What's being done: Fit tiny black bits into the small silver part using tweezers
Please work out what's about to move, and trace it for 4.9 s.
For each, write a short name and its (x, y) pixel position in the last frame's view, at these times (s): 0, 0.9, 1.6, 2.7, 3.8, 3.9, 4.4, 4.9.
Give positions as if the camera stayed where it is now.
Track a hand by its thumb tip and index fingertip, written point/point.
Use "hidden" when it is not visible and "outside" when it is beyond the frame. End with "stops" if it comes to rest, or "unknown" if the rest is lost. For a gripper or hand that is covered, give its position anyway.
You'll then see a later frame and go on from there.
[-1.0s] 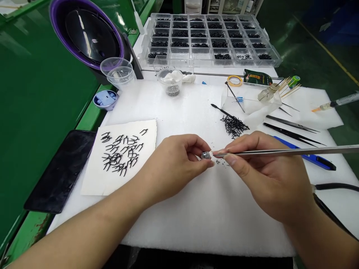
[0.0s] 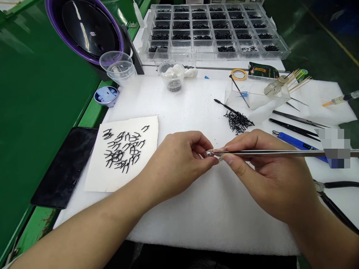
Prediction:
long flat steel tweezers: (285, 152) (281, 153) (290, 147) stops
left hand: (220, 162)/(213, 157) (214, 158)/(219, 153) (215, 154)/(218, 155) (215, 153)/(220, 153) (218, 154)/(224, 149) (220, 155)/(224, 149) (219, 157)/(221, 150) (219, 156)/(220, 150)
right hand: (224, 157)/(224, 154) (224, 157)/(224, 154) (226, 154)/(228, 152) (225, 152)/(228, 150) (229, 150)/(230, 147) (229, 151)/(230, 146) (228, 151)/(229, 148) (229, 152)/(230, 149)

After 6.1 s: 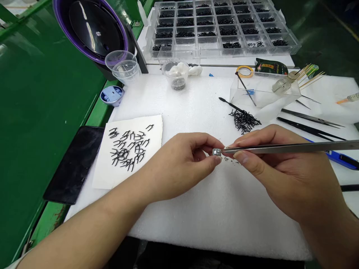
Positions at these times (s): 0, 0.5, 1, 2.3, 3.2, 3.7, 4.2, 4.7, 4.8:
long flat steel tweezers: (291, 148) (290, 148) (288, 149) (274, 161) (273, 173) (276, 192) (273, 197) (276, 194) (276, 193)
left hand: (224, 157)/(227, 156) (223, 157)/(227, 157) (223, 157)/(227, 157) (218, 159)/(227, 154) (216, 157)/(225, 155) (218, 155)/(226, 149) (224, 154)/(228, 145) stops
right hand: (232, 154)/(236, 149) (232, 154)/(236, 149) (233, 153)/(235, 150) (233, 163)/(232, 155) (231, 164)/(228, 160) (232, 167)/(228, 165) (231, 164)/(229, 167) stops

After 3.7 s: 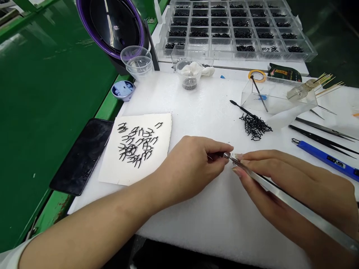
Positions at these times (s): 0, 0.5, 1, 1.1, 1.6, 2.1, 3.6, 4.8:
long flat steel tweezers: (293, 203) (289, 208) (292, 205) (292, 204) (295, 195) (295, 191) (292, 187) (294, 187)
left hand: (229, 158)/(236, 153) (235, 158)/(238, 149) (234, 159)/(240, 150) (235, 159)/(241, 151) (228, 160)/(242, 154) (236, 160)/(248, 156) (234, 163)/(246, 159) (235, 164)/(245, 159)
right hand: (243, 172)/(240, 170) (242, 169)/(241, 172) (243, 172)/(241, 175) (242, 171)/(242, 175) (245, 166)/(245, 164) stops

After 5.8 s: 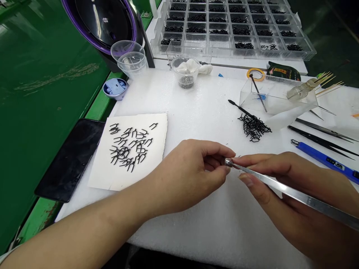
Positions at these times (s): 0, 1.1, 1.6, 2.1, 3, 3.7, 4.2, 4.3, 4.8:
long flat steel tweezers: (294, 194) (296, 194) (296, 194) (294, 196) (306, 213) (321, 204) (319, 203) (320, 203) outside
left hand: (230, 170)/(245, 163) (234, 168)/(245, 165) (234, 169)/(242, 165) (228, 168)/(242, 170) (224, 163)/(235, 157) (236, 164)/(243, 151) (234, 165)/(242, 153) (235, 166)/(242, 154) (239, 164)/(235, 153)
right hand: (233, 173)/(230, 162) (245, 175)/(241, 169) (244, 176)/(242, 171) (244, 176)/(240, 172) (235, 170)/(235, 172) (241, 172)/(242, 168) (242, 174)/(244, 171) (243, 174)/(244, 171) (327, 170)/(318, 166)

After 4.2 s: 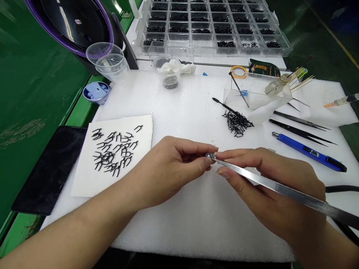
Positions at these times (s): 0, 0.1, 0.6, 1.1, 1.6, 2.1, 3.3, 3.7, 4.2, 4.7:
small rounded silver part: (210, 157) (211, 157) (210, 153) (211, 153) (206, 147) (212, 156) stops
long flat steel tweezers: (286, 190) (287, 189) (345, 168) (300, 165) (264, 162) (229, 167) (227, 164) (230, 161) (252, 182) (252, 182)
left hand: (216, 161)/(224, 150) (217, 163)/(224, 150) (220, 161)/(219, 150) (224, 162)/(217, 151) (218, 158)/(212, 143) (220, 169)/(215, 156) (222, 165)/(217, 156) (223, 166)/(218, 157) (221, 165)/(218, 157) (220, 165)/(218, 157)
right hand: (223, 170)/(224, 167) (223, 169)/(224, 166) (294, 159)/(283, 156) unknown

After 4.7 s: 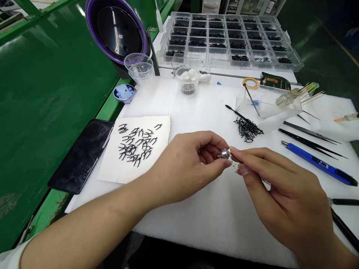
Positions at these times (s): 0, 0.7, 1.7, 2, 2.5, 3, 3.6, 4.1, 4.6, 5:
small rounded silver part: (224, 154) (224, 155) (223, 155) (224, 155) (222, 157) (221, 154) (226, 156) (225, 155) (226, 158) (231, 161)
long flat steel tweezers: (263, 179) (239, 163) (229, 161) (229, 161) (230, 161) (276, 152) (269, 178) (280, 191) hidden hidden
small squarish silver shell: hidden hidden (282, 156) (282, 156) (282, 156) (282, 156) (282, 156) (272, 154) (251, 152) (241, 161)
left hand: (233, 162)/(231, 155) (231, 163)/(232, 156) (225, 156)/(230, 158) (229, 156)/(232, 157) (226, 157)/(230, 159) (228, 153)/(226, 154) (239, 167)/(229, 155) (237, 167)/(231, 156) (236, 168)/(234, 160) (235, 169)/(238, 164)
right hand: (247, 169)/(230, 151) (246, 170)/(229, 152) (245, 169)/(226, 152) (245, 170)/(227, 152) (250, 168)/(231, 150) (275, 148)/(261, 144) (287, 186)/(268, 179) (283, 156)/(274, 149) (259, 171)/(263, 146) (248, 174)/(245, 152)

